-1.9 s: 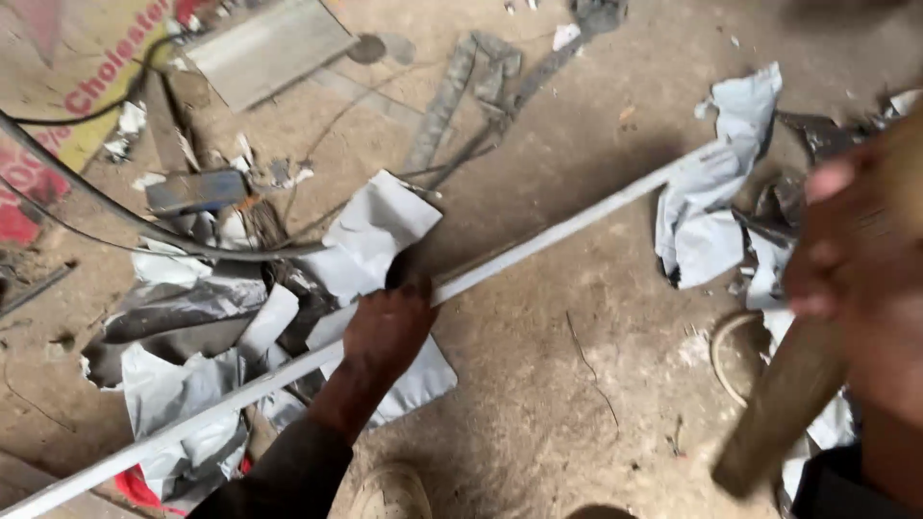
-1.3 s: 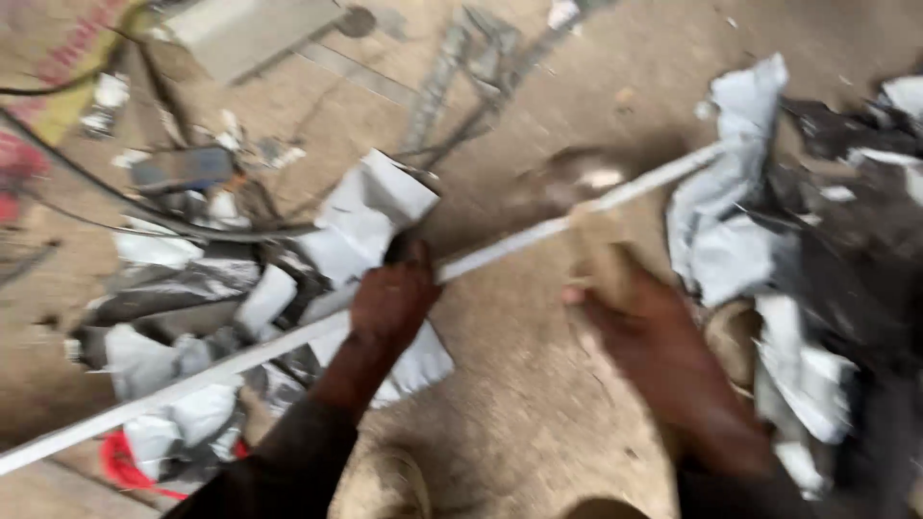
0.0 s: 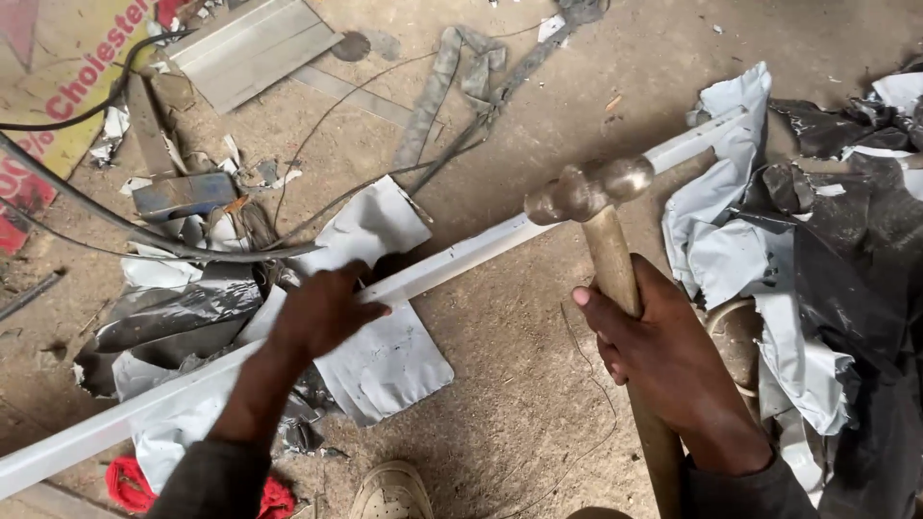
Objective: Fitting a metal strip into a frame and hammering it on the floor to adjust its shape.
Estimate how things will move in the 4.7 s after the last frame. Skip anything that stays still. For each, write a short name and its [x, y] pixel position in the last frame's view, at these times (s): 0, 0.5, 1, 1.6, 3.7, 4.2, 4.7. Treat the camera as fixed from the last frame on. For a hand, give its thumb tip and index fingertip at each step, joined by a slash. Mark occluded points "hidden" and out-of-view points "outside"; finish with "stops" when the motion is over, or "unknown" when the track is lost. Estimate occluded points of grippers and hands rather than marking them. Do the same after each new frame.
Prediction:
long metal strip with white film: [361, 303] [393, 329] [369, 313] [364, 336] [391, 330] [391, 329] [412, 290]
ball-peen hammer with wooden handle: [623, 296] [788, 194] [839, 267] [613, 275] [801, 311] [556, 304] [794, 323]
left hand: [387, 310]/[366, 278] [430, 319]/[409, 305] [422, 305]/[411, 293] [445, 307]/[424, 303] [433, 315]/[419, 304] [429, 331]/[420, 303] [409, 308]/[401, 302]
right hand: [576, 292]/[592, 304] [696, 151]/[711, 172] [803, 210]/[812, 180] [562, 266]/[574, 260] [841, 233]/[822, 243] [530, 309]/[540, 311] [787, 199]/[779, 213]

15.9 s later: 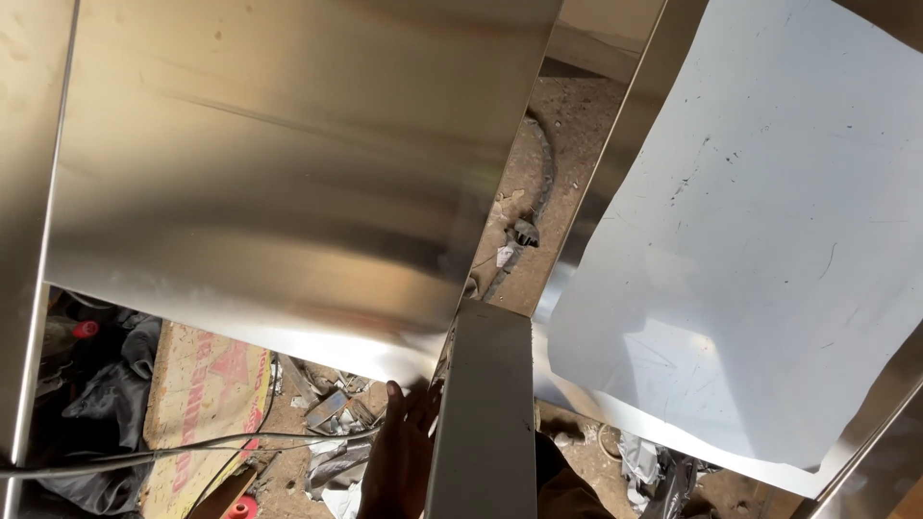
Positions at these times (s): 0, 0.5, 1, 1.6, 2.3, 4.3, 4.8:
long metal strip with white film: [485, 418] [488, 451] [482, 450] [477, 447] [473, 457] hidden hidden
left hand: [393, 382]/[431, 373] [471, 442]/[488, 410] [455, 442]/[452, 384] [450, 447]/[448, 382] [455, 476]/[468, 431] unknown

